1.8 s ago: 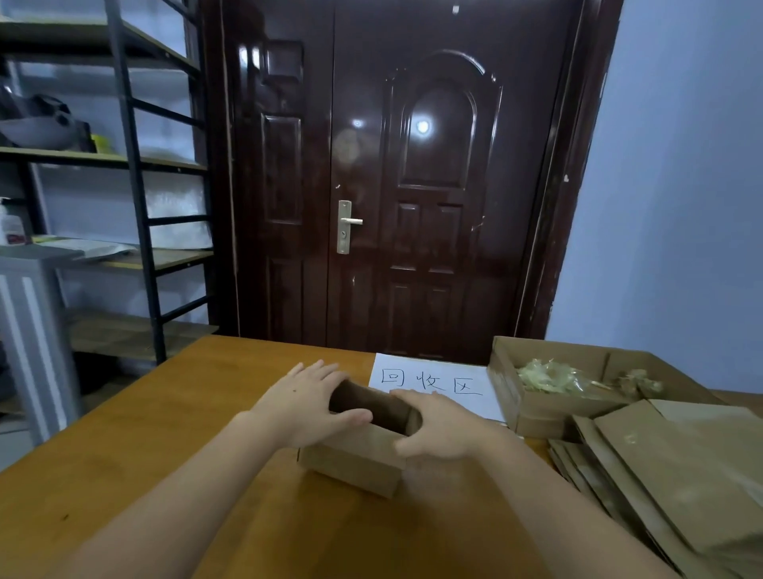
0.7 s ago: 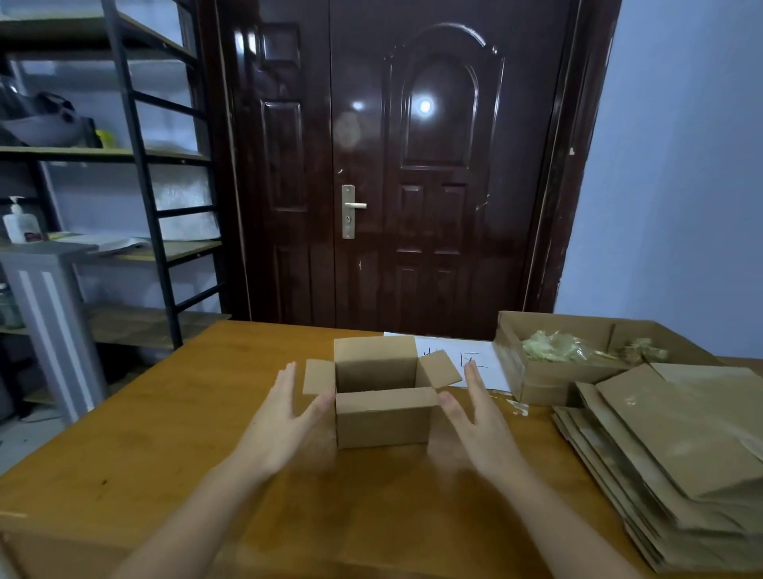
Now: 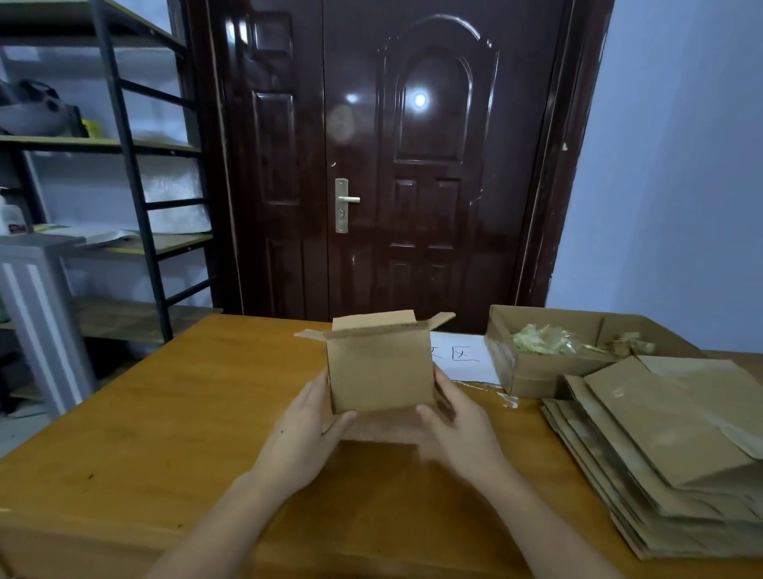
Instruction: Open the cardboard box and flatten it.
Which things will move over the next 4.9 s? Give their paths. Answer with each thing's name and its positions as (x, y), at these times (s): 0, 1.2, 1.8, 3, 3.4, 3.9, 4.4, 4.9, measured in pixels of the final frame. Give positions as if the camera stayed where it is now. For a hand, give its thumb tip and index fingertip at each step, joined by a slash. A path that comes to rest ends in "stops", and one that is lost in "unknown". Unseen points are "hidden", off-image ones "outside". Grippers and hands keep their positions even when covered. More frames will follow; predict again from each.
small brown cardboard box: (380, 364) (398, 425) (406, 430) (412, 426) stops
strip of clear packing tape: hidden (398, 389) (408, 396) (411, 392) stops
left hand: (354, 407)/(332, 359) (385, 424)/(372, 379) (404, 460)/(397, 407) (424, 464)/(411, 404) (421, 456)/(411, 402) (424, 464)/(412, 400) (431, 458)/(410, 400) (430, 464)/(407, 400)
right hand: (420, 407)/(427, 360) (426, 415)/(435, 368) (420, 442)/(420, 394) (429, 473)/(426, 399) (428, 469)/(427, 398) (431, 467)/(428, 398) (431, 466)/(428, 397) (437, 473)/(429, 397)

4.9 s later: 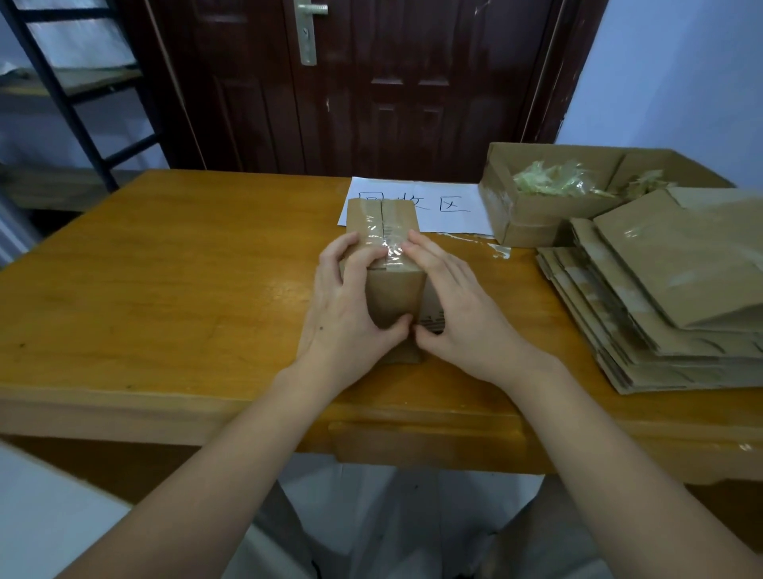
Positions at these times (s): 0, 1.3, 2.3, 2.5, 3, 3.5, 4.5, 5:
right hand: (415, 326)/(407, 243) (405, 328)/(406, 259) (407, 331)/(404, 258) (407, 333)/(405, 259) (404, 330)/(402, 256) (407, 330)/(403, 258) (412, 331)/(407, 260) (405, 321)/(397, 313)

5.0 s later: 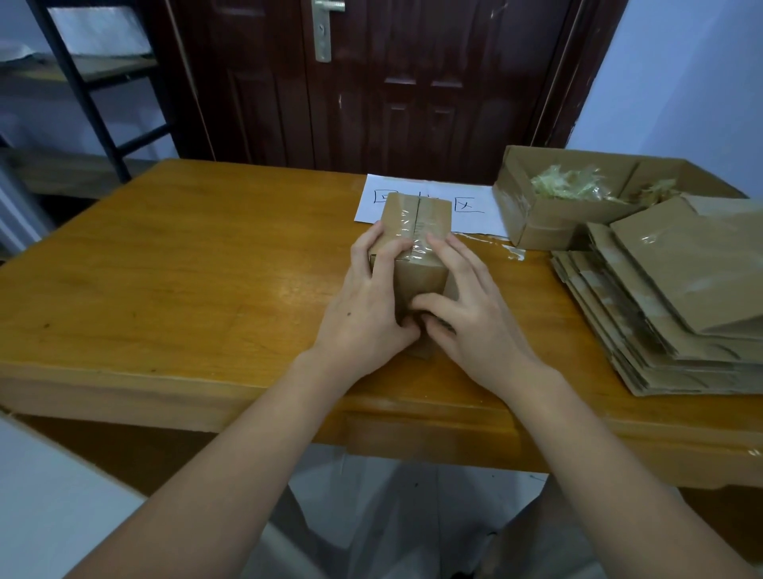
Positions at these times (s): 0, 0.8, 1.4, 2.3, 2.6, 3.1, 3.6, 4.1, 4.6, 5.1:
left hand: (417, 320)/(406, 241) (417, 324)/(407, 239) (410, 305)/(406, 237) (404, 308)/(404, 239) (406, 311)/(403, 243) (396, 305)/(405, 239) (416, 314)/(406, 239) (427, 302)/(404, 236) (392, 261)/(403, 239) (394, 280)/(405, 235)
right hand: (425, 316)/(418, 308) (423, 314)/(418, 317) (420, 314)/(415, 296) (420, 313)/(419, 273) (421, 313)/(419, 276) (419, 314)/(416, 281) (413, 310)/(399, 288) (428, 258)/(414, 254) (415, 269)/(406, 263) (414, 267)/(405, 255)

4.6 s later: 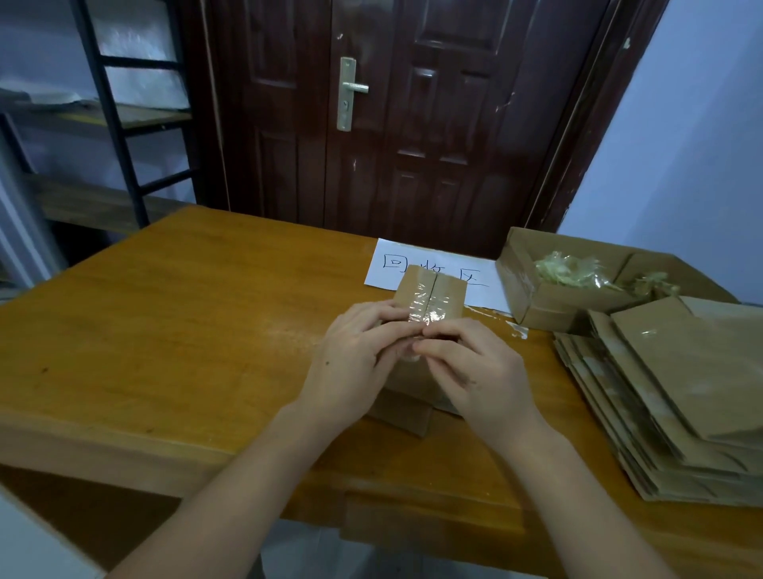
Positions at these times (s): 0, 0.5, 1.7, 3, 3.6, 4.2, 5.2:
small brown cardboard box: (423, 346) (423, 345) (432, 347) (434, 354) (436, 356) (437, 353) (441, 350)
strip of clear packing tape: (428, 307) (429, 306) (428, 299) (419, 307) (430, 302) (439, 302) (450, 304)
left hand: (406, 338)/(417, 317) (405, 356)/(419, 312) (457, 367)/(405, 291) (428, 374)/(412, 297) (431, 374)/(413, 299) (429, 374)/(412, 299) (460, 343)/(421, 311)
right hand: (428, 349)/(420, 342) (427, 347)/(420, 334) (414, 312)/(408, 309) (427, 308)/(406, 308) (432, 299)/(424, 301) (431, 304)/(422, 296) (453, 300)/(453, 272)

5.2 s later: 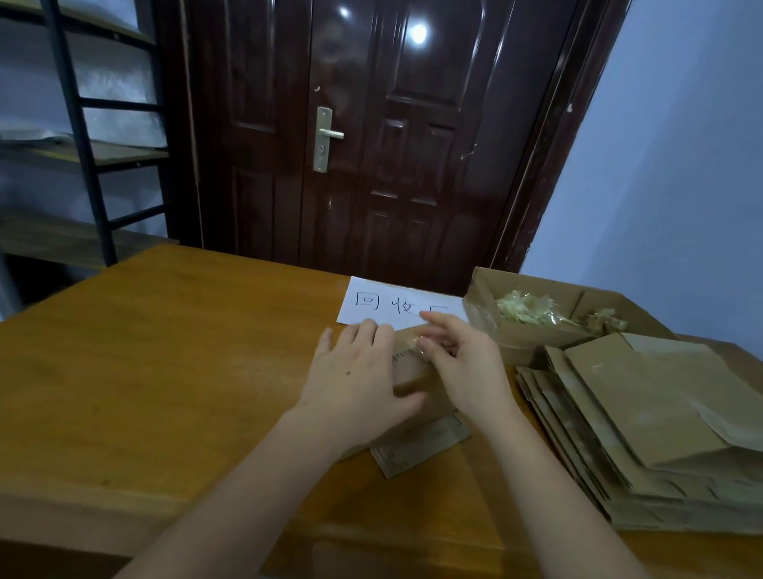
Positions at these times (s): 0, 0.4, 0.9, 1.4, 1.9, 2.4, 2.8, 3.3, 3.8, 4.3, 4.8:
small brown cardboard box: (408, 389) (416, 391) (417, 389) (420, 390) (421, 390) (403, 389) (395, 382) stops
strip of clear packing tape: (416, 344) (423, 341) (434, 330) (472, 322) (464, 333) (455, 341) (448, 348) (447, 347) (449, 352) (460, 369) (517, 301)
left hand: (425, 382)/(389, 351) (427, 378)/(407, 347) (430, 381)/(408, 343) (429, 384)/(412, 346) (428, 389)/(412, 352) (459, 379)/(429, 340) (448, 385)/(435, 329) stops
right hand: (419, 340)/(419, 313) (431, 333)/(433, 352) (435, 333)/(429, 316) (470, 320)/(469, 313) (468, 334)/(455, 324) (453, 345)/(456, 330) (450, 357)/(448, 344) (447, 357)/(449, 348) (453, 357)/(448, 352) (459, 369)/(466, 363) (529, 302)/(520, 296)

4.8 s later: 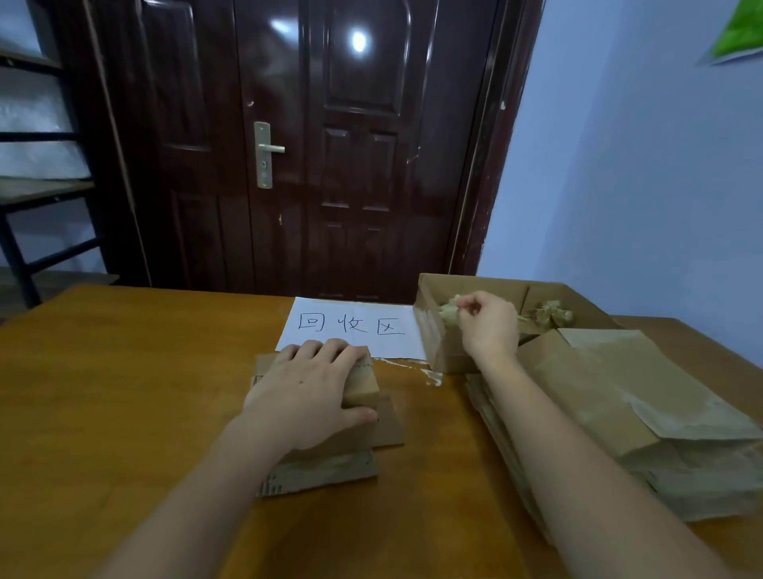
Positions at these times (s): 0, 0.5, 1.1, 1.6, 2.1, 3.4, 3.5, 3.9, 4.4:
small brown cardboard box: (320, 414) (318, 413) (318, 410) (304, 414) (302, 414) (299, 402) stops
left hand: (380, 407)/(366, 347) (380, 404)/(366, 343) (374, 403)/(353, 339) (300, 396)/(297, 343) (289, 445)/(299, 409) (304, 406)/(288, 333) (305, 405)/(302, 343) (303, 399)/(296, 370) (276, 358)/(268, 340)
right hand: (465, 307)/(456, 302) (472, 322)/(462, 321) (370, 372)/(354, 327) (339, 396)/(335, 336) (360, 440)/(336, 403) (292, 413)/(328, 328) stops

